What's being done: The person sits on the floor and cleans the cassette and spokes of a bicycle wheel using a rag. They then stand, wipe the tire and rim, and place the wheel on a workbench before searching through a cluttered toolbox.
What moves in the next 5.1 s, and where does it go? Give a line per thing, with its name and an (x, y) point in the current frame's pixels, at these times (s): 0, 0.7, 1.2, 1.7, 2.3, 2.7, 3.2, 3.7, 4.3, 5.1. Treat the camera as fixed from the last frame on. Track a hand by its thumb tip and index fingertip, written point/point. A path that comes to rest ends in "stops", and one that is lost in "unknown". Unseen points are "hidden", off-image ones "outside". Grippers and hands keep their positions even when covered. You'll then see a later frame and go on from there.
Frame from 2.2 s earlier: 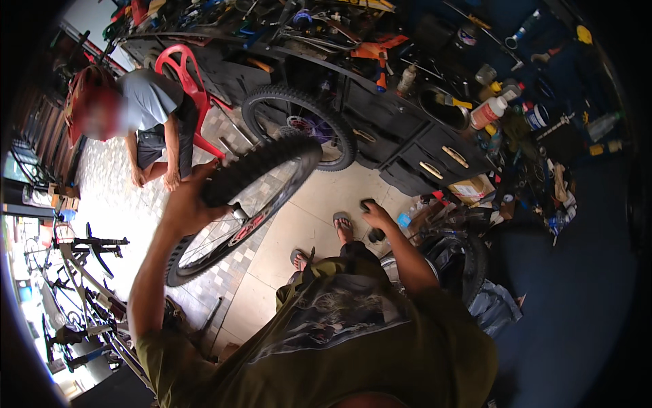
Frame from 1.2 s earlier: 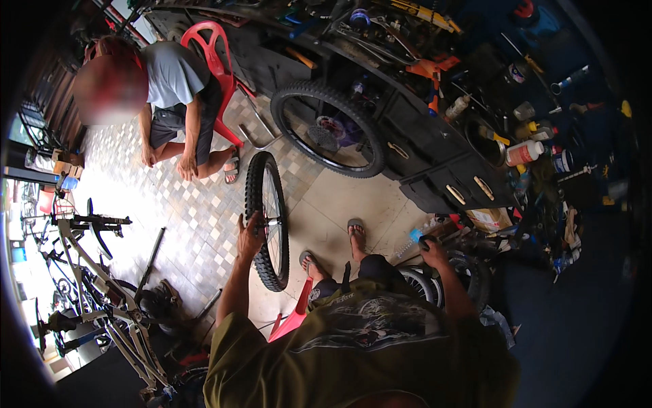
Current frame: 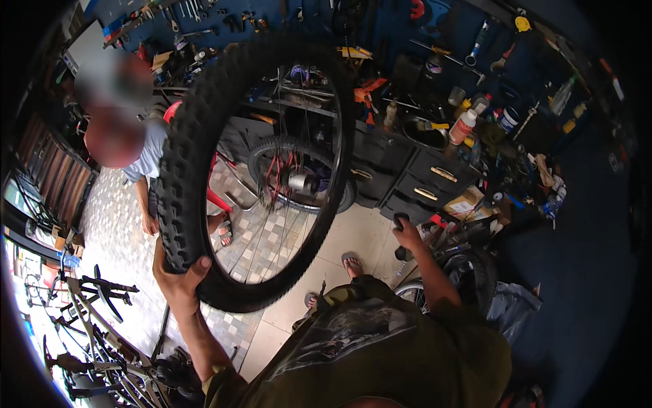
bicycle wheel with knobby tire and red brake rotor: (267, 175) (271, 118) (269, 106) (276, 108) (271, 109) (271, 112) (270, 114) (273, 112) stops
small dark rag: (401, 233) (366, 164) (324, 126) (362, 175) (343, 126) (354, 173) (344, 164) (339, 123) (356, 157) (340, 166)
left hand: (209, 259)/(186, 229) (200, 190)/(175, 171) (192, 171)/(165, 152) (202, 169)/(176, 152) (203, 161)/(170, 146) (202, 165)/(174, 151) (205, 169)/(178, 154) (203, 166)/(169, 153) stops
right hand: (395, 234)/(400, 221) (363, 167)/(349, 148) (331, 141)/(311, 121) (354, 154)/(344, 133) (348, 141)/(328, 121) (347, 142)/(338, 136) (335, 140)/(326, 135) (339, 136)/(324, 124) (352, 129)/(346, 129) (323, 152)/(320, 122)

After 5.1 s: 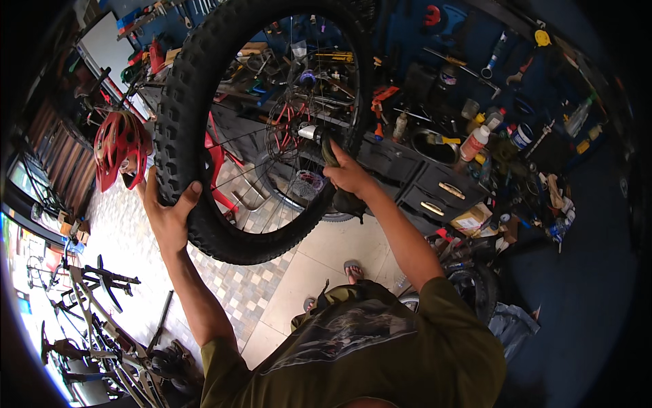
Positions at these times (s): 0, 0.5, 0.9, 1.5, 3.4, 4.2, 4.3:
bicycle wheel with knobby tire and red brake rotor: (273, 126) (277, 113) (270, 123) (272, 126) (269, 133) (310, 264) (308, 269)
small dark rag: (342, 184) (332, 128) (354, 116) (328, 152) (388, 215) (523, 166) (518, 162)
left hand: (198, 186)/(168, 164) (177, 170)/(153, 148) (160, 188)/(141, 172) (186, 203)/(165, 182) (179, 206)/(156, 186) (290, 261)/(271, 241) (292, 266)/(272, 248)
right hand: (326, 168)/(325, 136) (342, 141)/(317, 132) (361, 137)/(342, 123) (332, 164)/(320, 144) (387, 214)/(391, 204) (517, 162)/(523, 158) (509, 157)/(517, 152)

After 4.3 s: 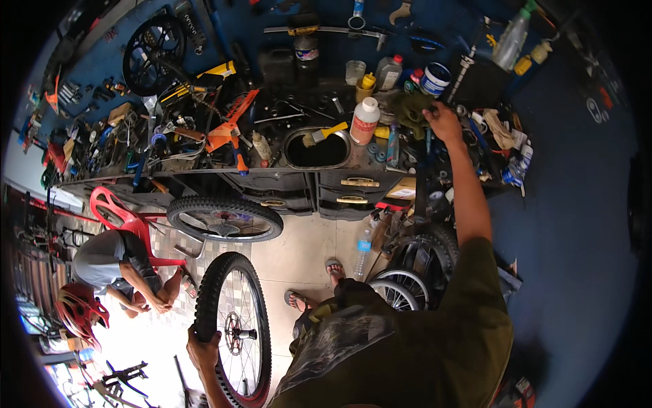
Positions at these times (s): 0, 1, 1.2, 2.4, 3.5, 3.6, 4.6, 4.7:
bicycle wheel with knobby tire and red brake rotor: (234, 331) (192, 332) (184, 334) (147, 331) (141, 364) (138, 363) stops
olive green cloth: (410, 108) (470, 114) (486, 131) (234, 275) (245, 268) (239, 262) (225, 268) (227, 269)
left hand: (218, 336)/(197, 326) (195, 394)/(165, 383) (185, 396)/(152, 380) (144, 380)/(117, 367) (154, 384)/(117, 377) stops
right hand: (421, 114)/(431, 102) (493, 60)/(494, 59) (507, 75)/(511, 74) (249, 272)/(221, 261) (234, 254)/(214, 245) (229, 249)/(210, 242) (218, 251)/(202, 248) (220, 252)/(203, 250)

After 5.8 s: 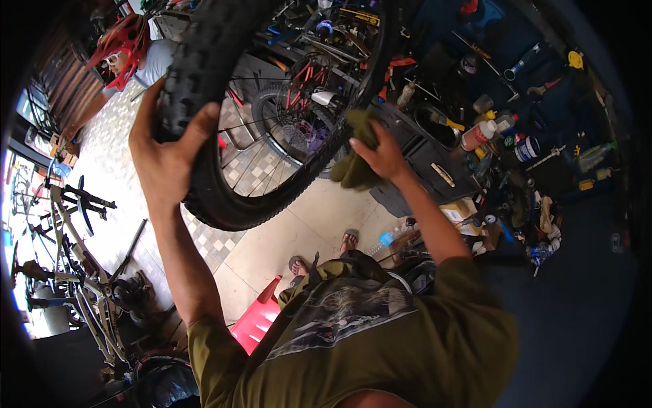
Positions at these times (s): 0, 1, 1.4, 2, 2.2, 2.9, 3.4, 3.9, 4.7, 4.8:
bicycle wheel with knobby tire and red brake rotor: (285, 94) (288, 73) (269, 85) (279, 82) (281, 88) (293, 71) (288, 74) (289, 78) (276, 121) (278, 129)
olive green cloth: (358, 153) (298, 200) (300, 193) (253, 200) (227, 166) (347, 3) (375, 40) (348, 122) (332, 245) (343, 243)
left hand: (214, 105)/(176, 82) (202, 103)/(171, 83) (212, 111)/(171, 91) (209, 101)/(172, 85) (185, 97)/(168, 88) (187, 101)/(159, 89) (173, 109)/(145, 100) (160, 116)/(140, 106) (170, 164)/(135, 126) (158, 170)/(122, 125)
right hand: (354, 143)/(358, 123) (300, 199)/(304, 180) (299, 200)/(299, 178) (255, 217)/(251, 196) (235, 168)/(230, 132) outside (375, 34)/(392, 21) (351, 112)/(368, 103) (316, 227)/(315, 219) (345, 230)/(347, 222)

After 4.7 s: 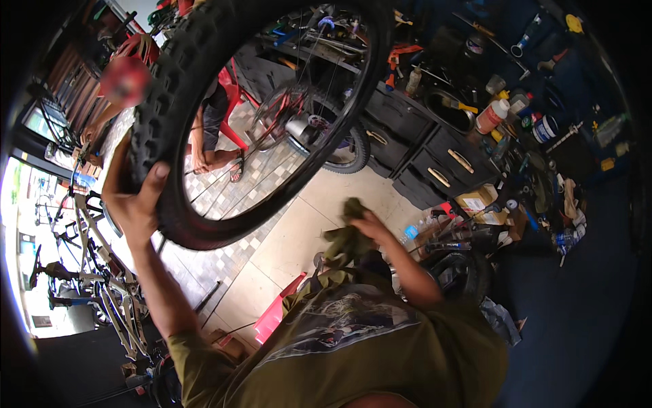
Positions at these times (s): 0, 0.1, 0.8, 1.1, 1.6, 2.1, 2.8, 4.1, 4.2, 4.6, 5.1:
bicycle wheel with knobby tire and red brake rotor: (265, 114) (266, 121) (277, 231) (270, 225) (265, 225) (257, 205) (277, 76) (274, 61) (282, 52) (279, 52) (283, 61)
olive green cloth: (347, 237) (359, 235) (442, 304) (422, 277) (420, 221) (421, 218) (395, 206) outside outside outside (367, 56)
left hand: (170, 160)/(141, 132) (159, 165)/(129, 131) (272, 241)/(285, 229) (261, 235)/(270, 227) (263, 231)/(234, 227) (243, 206)/(223, 183) (207, 164)/(172, 137) (184, 104)/(161, 100) (188, 99)/(164, 94) (186, 107)/(149, 111) (175, 103)/(149, 108)
right hand: (329, 219)/(329, 211) (360, 221)/(363, 214) (438, 294)/(442, 292) (429, 271)/(424, 262) (442, 238)/(447, 239) (446, 199)/(441, 192) (397, 198)/(399, 178) outside outside outside (371, 58)/(376, 44)

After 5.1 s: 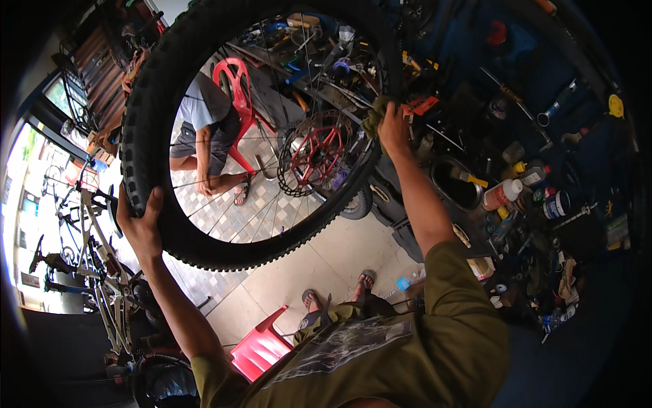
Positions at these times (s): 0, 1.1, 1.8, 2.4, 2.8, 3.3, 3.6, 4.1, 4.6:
bicycle wheel with knobby tire and red brake rotor: (273, 138) (249, 172) (208, 221) (240, 272) (235, 284) (241, 275) (243, 278) (279, 274) (295, 265)
olive green cloth: (379, 116) (237, 275) (298, 296) (346, 275) (331, 273) (297, 274) (324, 245) (371, 270) (513, 305)
orange and blue utility knife: (397, 141) (397, 141) (397, 141) (397, 141) (308, 282) (314, 262) (338, 240) (390, 260) (540, 270)
left hand: (157, 187)/(137, 177) (164, 204)/(154, 193) (147, 272)/(117, 252) (226, 292)/(210, 282) (213, 306)/(196, 300) (229, 297)/(214, 291) (235, 283)/(222, 273) (274, 273)/(261, 261) (292, 264)/(283, 244)
right hand: (383, 119)/(391, 104) (241, 271)/(250, 253) (290, 294)/(298, 290) (335, 291)/(333, 287) (316, 282)/(316, 277) (313, 262)/(309, 261) (350, 221)/(335, 236) (391, 249)/(386, 247) (532, 273)/(536, 278)

